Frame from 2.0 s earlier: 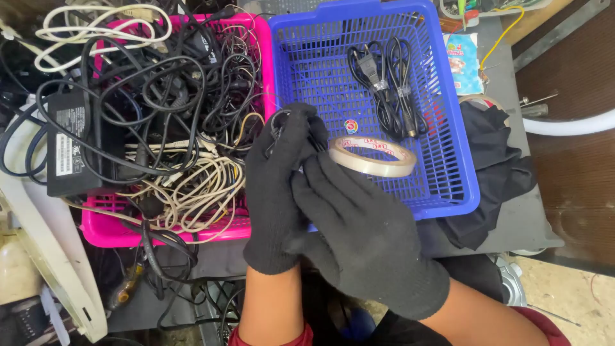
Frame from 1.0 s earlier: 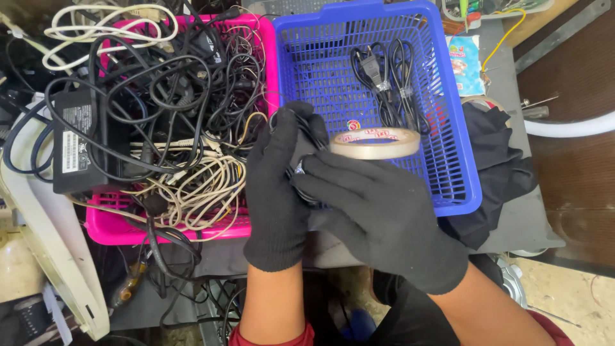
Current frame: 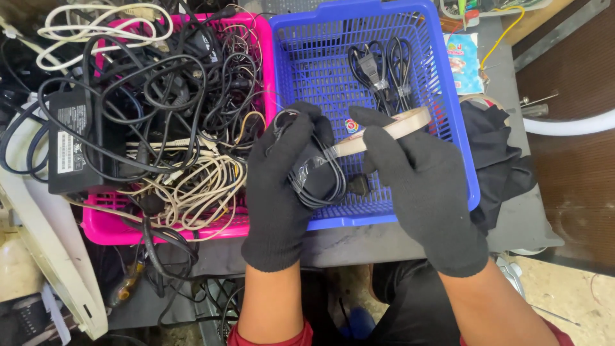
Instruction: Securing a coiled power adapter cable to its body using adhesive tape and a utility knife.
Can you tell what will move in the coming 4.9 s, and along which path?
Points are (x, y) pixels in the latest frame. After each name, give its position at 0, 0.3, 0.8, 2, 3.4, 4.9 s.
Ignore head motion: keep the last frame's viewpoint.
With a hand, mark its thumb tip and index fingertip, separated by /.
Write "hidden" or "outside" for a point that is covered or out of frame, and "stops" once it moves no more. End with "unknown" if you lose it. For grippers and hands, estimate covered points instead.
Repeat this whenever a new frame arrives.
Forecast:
black power adapter with red switch and coiled cable: (309, 163) (314, 166) (311, 166) (314, 173) (315, 185) (350, 122)
roll of clear adhesive tape: (382, 133) (390, 121) (399, 128) (386, 108) (377, 132) (445, 115)
left hand: (304, 124)/(324, 120) (330, 149)/(330, 127) (326, 170)/(325, 130) (323, 187)/(322, 143) (323, 194)/(327, 120) (351, 133)/(319, 90)
right hand: (374, 132)/(380, 179) (363, 143)/(350, 143) (360, 167)/(356, 161) (349, 153)/(364, 147) (351, 158)/(340, 143) (391, 131)/(398, 130)

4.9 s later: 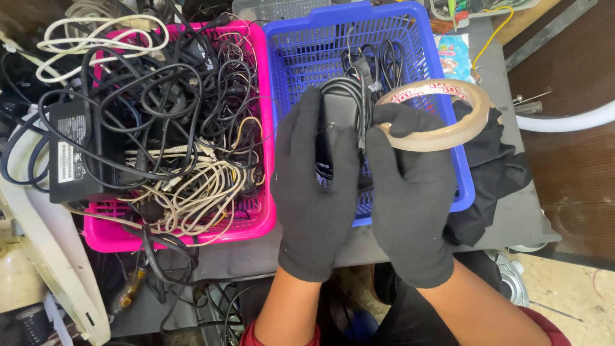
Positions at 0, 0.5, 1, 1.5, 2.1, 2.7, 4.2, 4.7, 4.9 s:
black power adapter with red switch and coiled cable: (339, 125) (332, 119) (307, 119) (319, 135) (323, 131) (332, 130) (320, 137) (323, 141) (324, 142)
roll of clear adhesive tape: (431, 115) (421, 126) (394, 134) (410, 124) (418, 136) (424, 141) (424, 131) (420, 117) (411, 119)
left hand: (340, 135)/(308, 94) (354, 137)/(296, 81) (324, 130)/(290, 82) (307, 137)/(339, 137) (344, 144)/(342, 109) (339, 131)/(340, 113) (333, 138)/(332, 112) (325, 138)/(335, 116) (323, 139)/(336, 114)
right hand: (380, 133)/(387, 131) (371, 137)/(372, 141) (357, 161)/(342, 151) (356, 139)/(359, 134) (361, 146)/(358, 139) (374, 144)/(371, 133) (374, 140)/(376, 128) (373, 136)/(374, 124) (367, 137)/(366, 126)

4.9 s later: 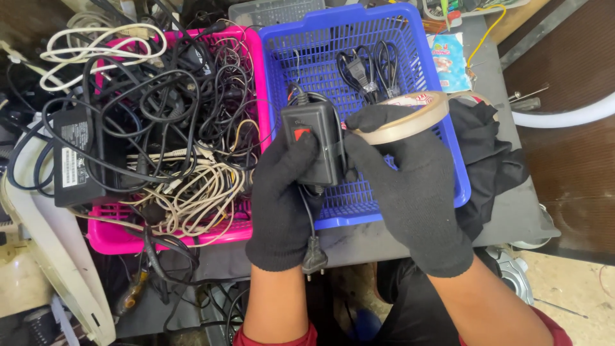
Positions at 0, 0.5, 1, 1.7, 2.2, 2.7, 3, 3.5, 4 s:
black power adapter with red switch and coiled cable: (313, 142) (318, 145) (329, 136) (338, 129) (315, 147) (313, 152) (314, 154) (314, 163) (318, 153)
roll of clear adhesive tape: (398, 117) (403, 115) (419, 106) (413, 102) (399, 111) (391, 117) (392, 115) (380, 134) (395, 137)
left hand: (312, 139)/(325, 115) (336, 148)/(326, 124) (327, 175)/(292, 127) (313, 144)/(333, 99) (331, 139)/(336, 119) (309, 138)/(329, 120) (311, 150)/(331, 136) (270, 142)/(317, 119) (329, 147)/(313, 97)
right hand: (356, 136)/(354, 126) (363, 138)/(371, 131) (376, 121)/(377, 112) (374, 114)/(370, 100) (357, 129)/(355, 121) (356, 141)/(349, 129) (354, 146)/(351, 133) (340, 174)/(344, 172) (344, 162)/(341, 145)

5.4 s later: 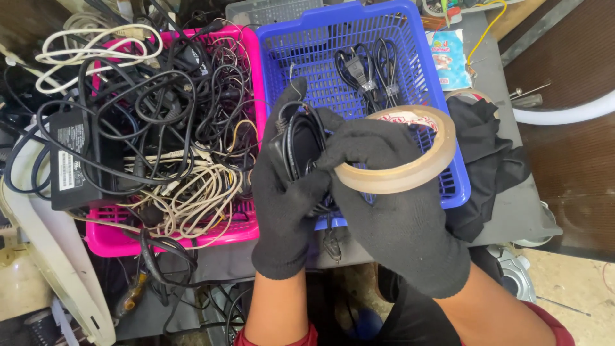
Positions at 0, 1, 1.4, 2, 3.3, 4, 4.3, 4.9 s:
black power adapter with red switch and coiled cable: (302, 156) (323, 144) (323, 142) (323, 143) (315, 149) (319, 154) (322, 156) (321, 159)
roll of clear adhesive tape: (395, 150) (405, 121) (425, 114) (439, 108) (407, 116) (396, 118) (398, 117) (396, 121)
left hand: (326, 171)/(294, 92) (339, 145)/(308, 97) (336, 146)/(306, 95) (343, 145)/(315, 101) (312, 134)/(324, 107) (283, 128)/(320, 116) (286, 137)/(306, 118) (273, 131)/(318, 127)
right hand: (331, 165)/(321, 171) (361, 146)/(357, 128) (369, 136)/(367, 127) (381, 124)/(381, 115) (359, 131)/(362, 120) (347, 142)/(347, 99) (352, 144)/(352, 119) (352, 151)/(356, 146)

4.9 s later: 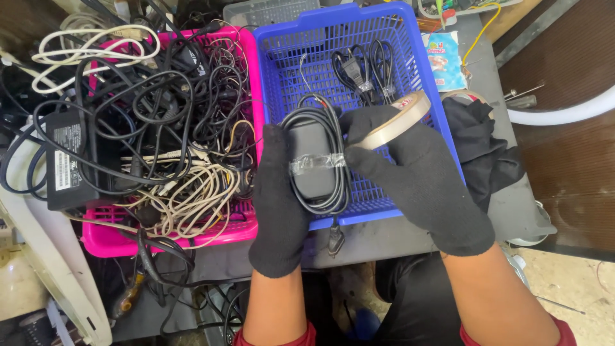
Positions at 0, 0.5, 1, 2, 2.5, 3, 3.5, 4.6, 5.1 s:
black power adapter with red switch and coiled cable: (316, 159) (315, 154) (316, 136) (363, 126) (405, 102) (399, 100) (380, 109) (366, 115) (358, 121)
roll of clear adhesive tape: (390, 121) (396, 119) (375, 117) (365, 124) (360, 128) (352, 128) (345, 127) (339, 130) hidden
left hand: (269, 131)/(313, 127) (334, 145)/(328, 125) (302, 127)/(312, 98) (318, 141)/(327, 95) (364, 178)/(364, 166) (357, 188)/(387, 147) (353, 145)/(352, 153) (345, 136)/(345, 166) (349, 137)/(333, 156)
right hand: (347, 150)/(350, 146) (362, 137)/(353, 130) (376, 114)/(384, 163) (357, 140)/(355, 100) (414, 107)/(401, 79) (417, 103)/(394, 90) (388, 113)/(368, 105) (375, 119)/(354, 90) (366, 126)/(344, 100)

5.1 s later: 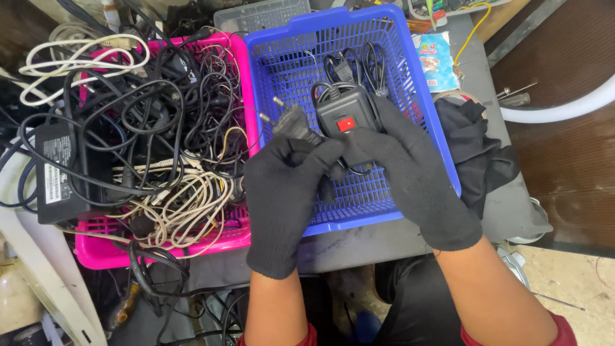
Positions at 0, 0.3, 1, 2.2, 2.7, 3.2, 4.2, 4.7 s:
black power adapter with red switch and coiled cable: (349, 125) (350, 127) (354, 131) (336, 156) (326, 155) (327, 155) (330, 146) (315, 137)
left hand: (341, 141)/(325, 161) (346, 144)/(325, 157) (325, 136)/(312, 149) (357, 168)/(326, 118) (345, 148)/(301, 108) (292, 130)/(271, 92) (330, 141)/(299, 96) (325, 141)/(271, 89)
right hand: (357, 130)/(335, 104) (359, 131)/(341, 98) (374, 143)/(368, 152) (359, 162)/(341, 130) (355, 148)/(324, 117) (354, 175)/(346, 172) (369, 121)/(331, 94) (373, 114)/(344, 94)

